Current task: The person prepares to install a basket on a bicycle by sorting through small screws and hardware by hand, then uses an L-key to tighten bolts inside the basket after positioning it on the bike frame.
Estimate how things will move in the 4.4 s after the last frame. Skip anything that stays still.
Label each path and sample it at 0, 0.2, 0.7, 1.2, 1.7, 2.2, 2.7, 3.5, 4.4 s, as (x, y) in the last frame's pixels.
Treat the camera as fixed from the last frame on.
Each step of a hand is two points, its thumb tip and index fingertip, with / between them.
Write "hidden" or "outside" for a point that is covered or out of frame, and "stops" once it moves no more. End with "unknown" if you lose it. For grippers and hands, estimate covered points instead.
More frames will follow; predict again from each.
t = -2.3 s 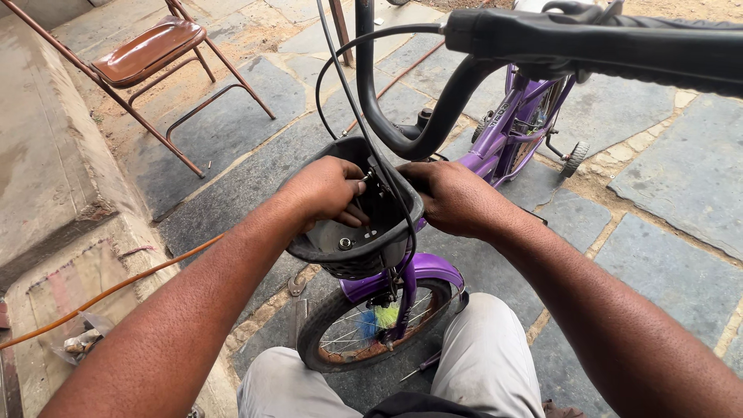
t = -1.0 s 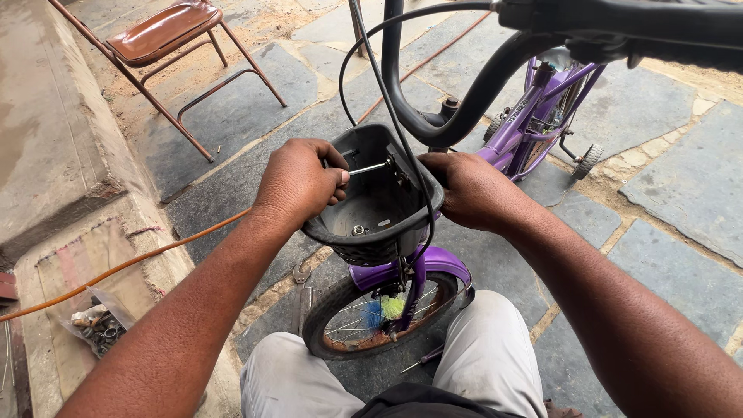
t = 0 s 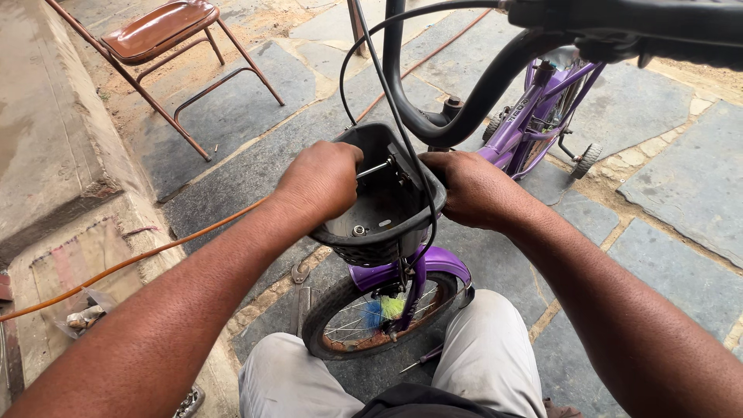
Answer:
left hand: (342, 184)/(352, 173) (342, 201)/(346, 192) (342, 186)/(354, 172) (336, 174)/(353, 171) (372, 183)/(365, 173) (345, 206)/(355, 170) (339, 205)/(348, 184) (342, 181)/(346, 176) (352, 177)/(350, 172)

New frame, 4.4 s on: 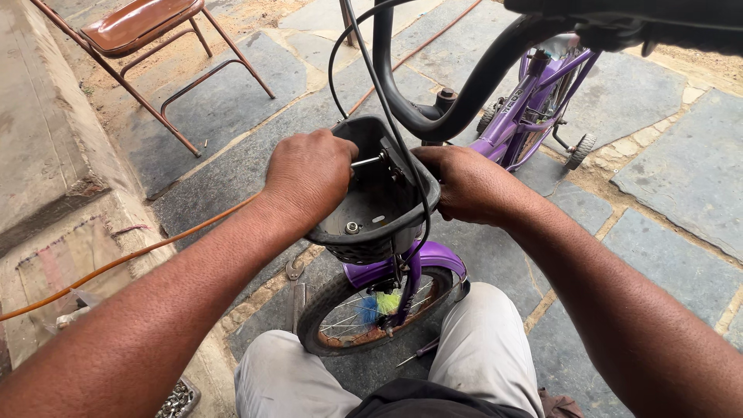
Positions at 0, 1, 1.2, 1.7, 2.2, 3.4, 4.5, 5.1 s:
silver L-shaped hex key: (365, 161) (353, 167) (357, 160) (359, 162) (357, 163) (372, 159) (353, 172) (366, 165)
left hand: (345, 171)/(342, 165) (334, 191)/(342, 173) (340, 184)/(342, 169) (353, 190)/(346, 173) (330, 177)/(352, 158) (343, 170)/(343, 166) (327, 188)/(341, 176) (336, 188)/(343, 173)
right hand: (416, 188)/(399, 162) (424, 196)/(401, 160) (425, 201)/(397, 162) (420, 200)/(395, 159) (413, 196)/(397, 160) (414, 197)/(397, 166) (415, 203)/(396, 163) (408, 202)/(394, 163)

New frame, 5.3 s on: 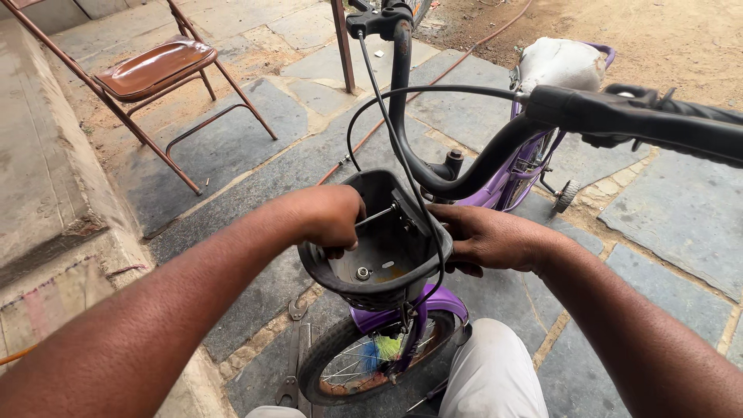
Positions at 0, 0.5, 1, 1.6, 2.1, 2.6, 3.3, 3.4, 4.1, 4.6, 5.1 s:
silver L-shaped hex key: (373, 217) (389, 209) (371, 218) (372, 218) (375, 220) (365, 219) (374, 217) (365, 221) (359, 225) (372, 217) (355, 223)
left hand: (350, 246)/(349, 237) (365, 222)/(371, 213) (336, 239)/(345, 225) (340, 231)/(351, 222) (344, 230)/(352, 227) (341, 242)/(354, 229) (351, 229)/(363, 219) (341, 244)/(356, 225) (340, 248)/(355, 242) (338, 228)/(336, 228) (339, 236)/(350, 222)
right hand: (430, 252)/(416, 208) (433, 258)/(411, 209) (436, 257)/(408, 210) (430, 259)/(408, 215) (427, 262)/(404, 219) (432, 259)/(403, 216) (429, 259)/(402, 215) (430, 260)/(402, 215) (429, 263)/(397, 219) (432, 264)/(397, 220) (432, 256)/(405, 221)

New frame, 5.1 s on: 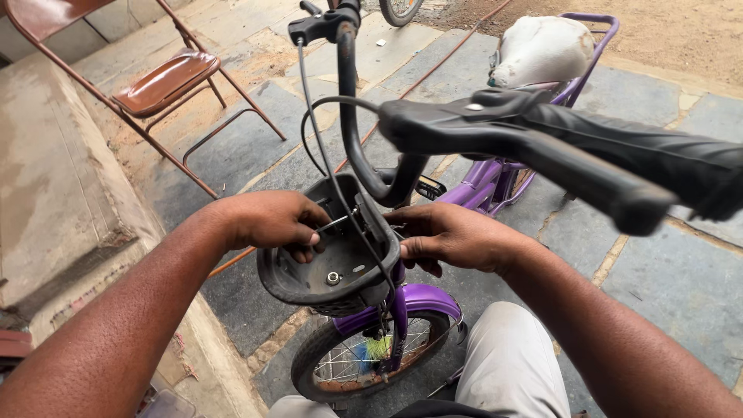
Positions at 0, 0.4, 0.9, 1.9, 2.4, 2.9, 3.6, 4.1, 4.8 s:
silver L-shaped hex key: (331, 224) (329, 219) (312, 228) (291, 236) (285, 235) (284, 238) (284, 241) (290, 248) (302, 235)
left hand: (315, 239)/(328, 223) (314, 232)/(320, 223) (300, 268)/(299, 239) (283, 250)/(280, 238) (279, 254)/(280, 240) (287, 242)/(287, 228) (276, 249)/(280, 241) (280, 270)/(282, 262) (297, 254)/(290, 235)
right hand: (398, 252)/(376, 218) (391, 239)/(374, 232) (391, 252)/(369, 228) (386, 271)/(379, 236) (382, 271)/(376, 233) (377, 268)/(374, 235) stops

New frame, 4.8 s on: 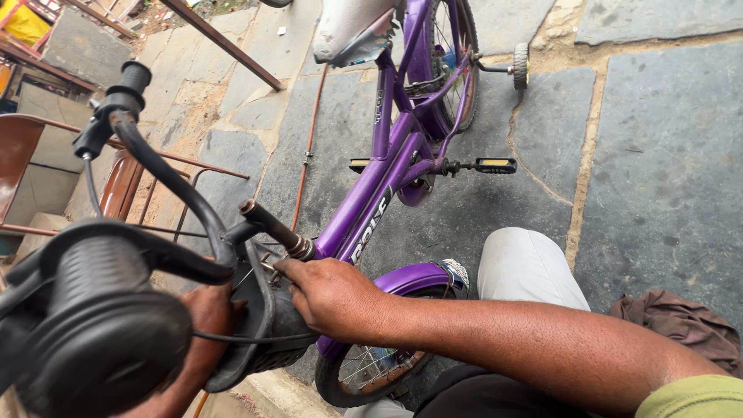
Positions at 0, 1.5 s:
silver L-shaped hex key: (241, 284) (249, 253)
left hand: (245, 304)/(230, 291) (228, 279)/(220, 291)
right hand: (294, 292)/(278, 263) (275, 268)/(277, 244)

